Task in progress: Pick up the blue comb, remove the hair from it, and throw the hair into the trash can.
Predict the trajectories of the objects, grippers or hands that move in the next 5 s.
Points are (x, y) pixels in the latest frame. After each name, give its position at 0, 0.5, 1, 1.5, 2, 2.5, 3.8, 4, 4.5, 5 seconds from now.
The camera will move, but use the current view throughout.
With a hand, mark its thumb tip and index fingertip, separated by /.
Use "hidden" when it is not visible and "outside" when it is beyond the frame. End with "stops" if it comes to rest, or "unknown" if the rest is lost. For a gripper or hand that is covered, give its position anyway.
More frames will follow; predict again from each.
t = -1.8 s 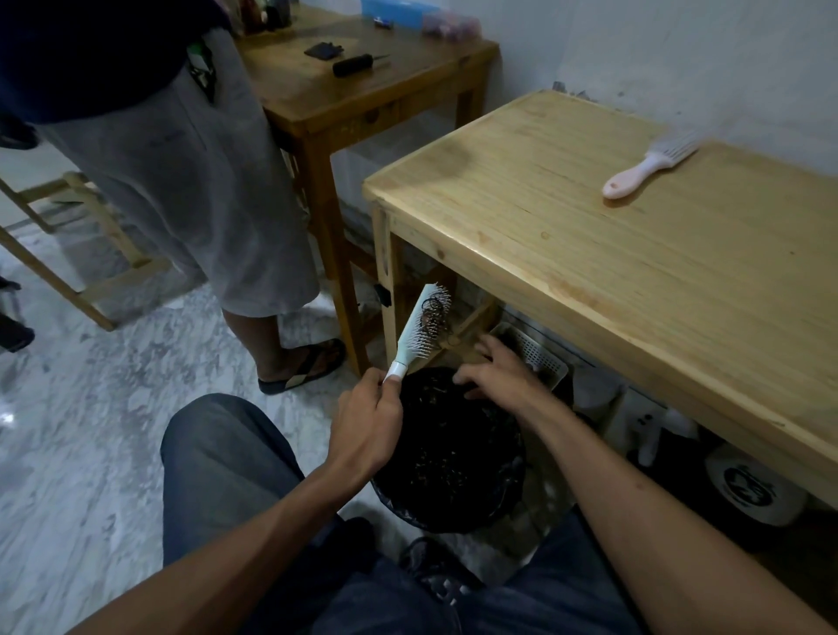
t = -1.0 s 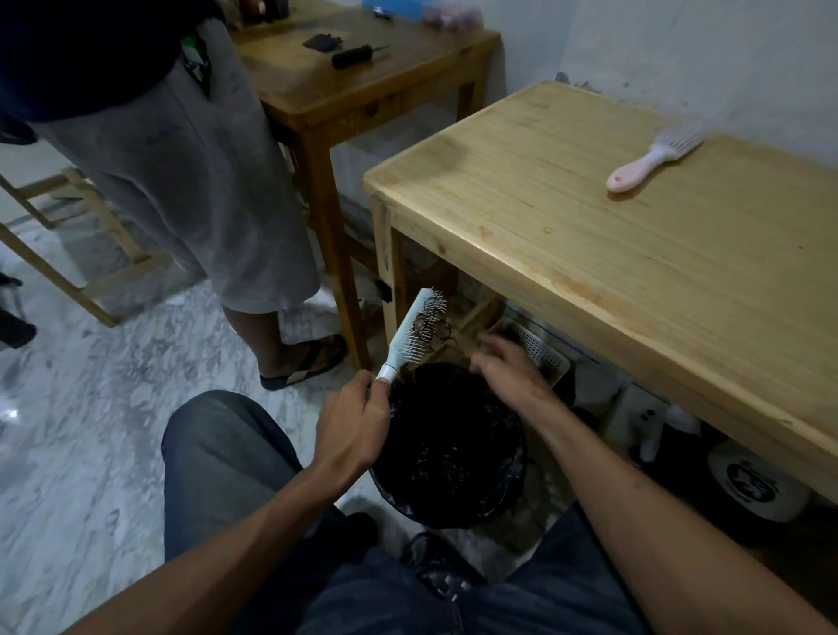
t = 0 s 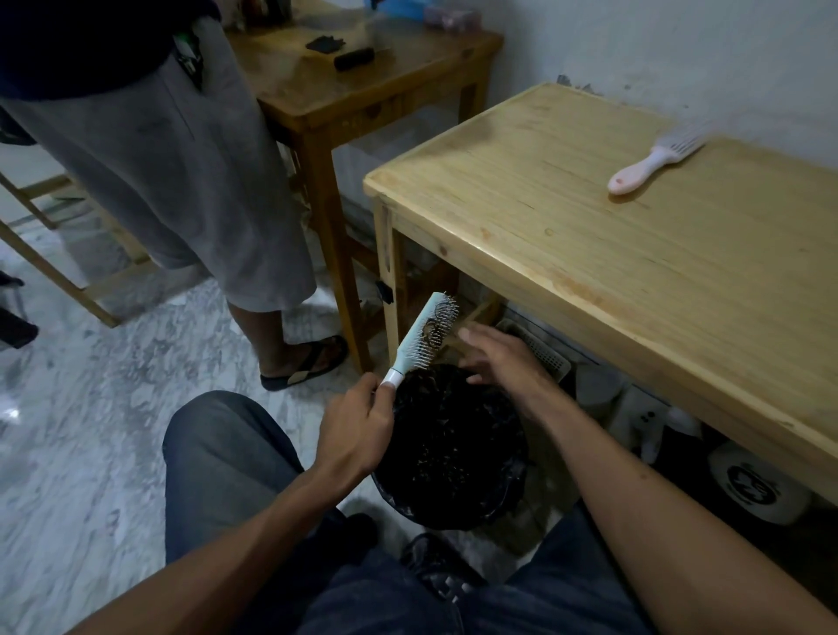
light blue hairbrush: (416, 342) (375, 329) (412, 340) (393, 334) (411, 340) (413, 340) (380, 323) (395, 329) stops
tangle of dark hair: (436, 330) (388, 314) (430, 326) (407, 317) (428, 326) (434, 321) (395, 298) (413, 305) (415, 305) (418, 297)
left hand: (387, 379)/(388, 406) (358, 368)/(365, 390) (383, 377)/(386, 401) (371, 372)/(380, 396) (383, 376)/(386, 402) (386, 375)/(389, 401) (361, 359)/(367, 380) (373, 366)/(376, 388) stops
right hand: (457, 334)/(459, 327) (464, 380)/(453, 384) (444, 366)/(439, 358) (462, 400)/(451, 376) (449, 361)/(444, 364) (453, 338)/(447, 348) (466, 391)/(463, 393) (449, 397)/(451, 372) (450, 366)/(447, 370) (463, 407)/(458, 385)

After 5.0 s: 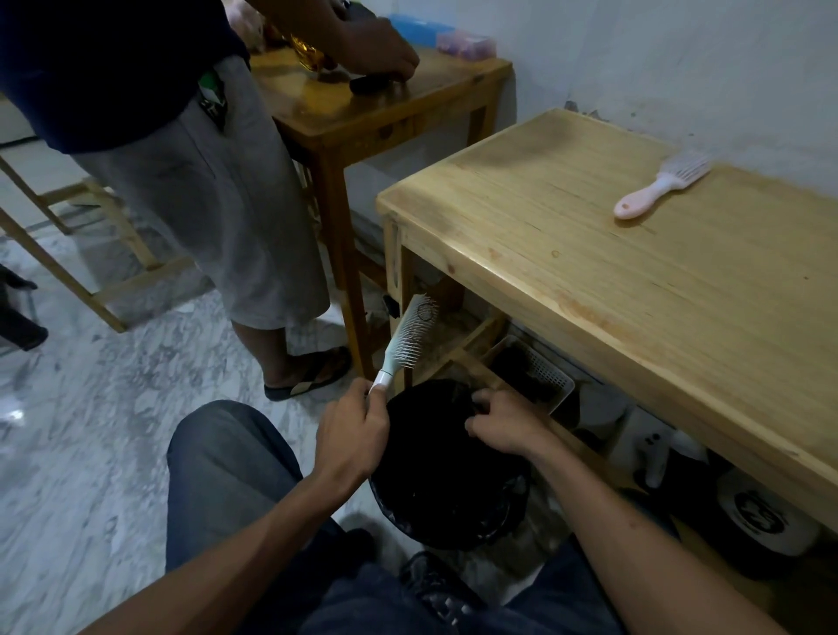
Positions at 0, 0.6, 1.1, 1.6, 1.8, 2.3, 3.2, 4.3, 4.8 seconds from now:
light blue hairbrush: (402, 344) (401, 348) (418, 357) (402, 359) (426, 370) (381, 358) (385, 354) (398, 362) (412, 368)
tangle of dark hair: (426, 313) (424, 317) (449, 324) (431, 327) (463, 341) hidden hidden hidden hidden
left hand: (378, 381)/(383, 406) (377, 383)/(382, 404) (389, 392)/(391, 416) (372, 395)/(376, 420) (390, 402)/(390, 426) (353, 387)/(358, 405) (356, 388)/(360, 406) (369, 390)/(371, 413) (384, 406)/(386, 423)
right hand: (466, 423)/(462, 401) (462, 387)/(458, 389) (440, 389)/(442, 360) (467, 383)/(462, 376) (435, 404)/(435, 368) (452, 404)/(440, 389) (478, 396)/(471, 392) (449, 439)/(442, 393) (429, 355)/(430, 351)

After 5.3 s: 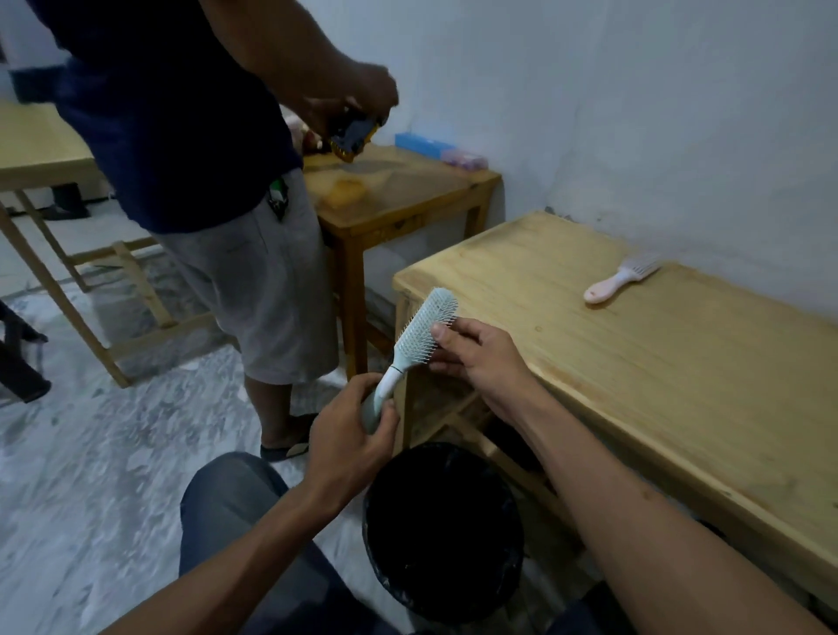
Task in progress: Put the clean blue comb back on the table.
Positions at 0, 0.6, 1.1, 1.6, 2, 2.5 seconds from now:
light blue hairbrush: (411, 348) (615, 276) (659, 287) stops
left hand: (395, 400)/(390, 378) (594, 308)/(584, 283) (642, 305)/(629, 302) (628, 318)/(619, 314) (631, 329)/(624, 317) (629, 327)/(627, 313)
right hand: (433, 331)/(429, 325) (653, 255)/(644, 266) (691, 281)/(687, 290) (687, 272)/(678, 284) (691, 272)/(686, 281) (691, 274)/(685, 286)

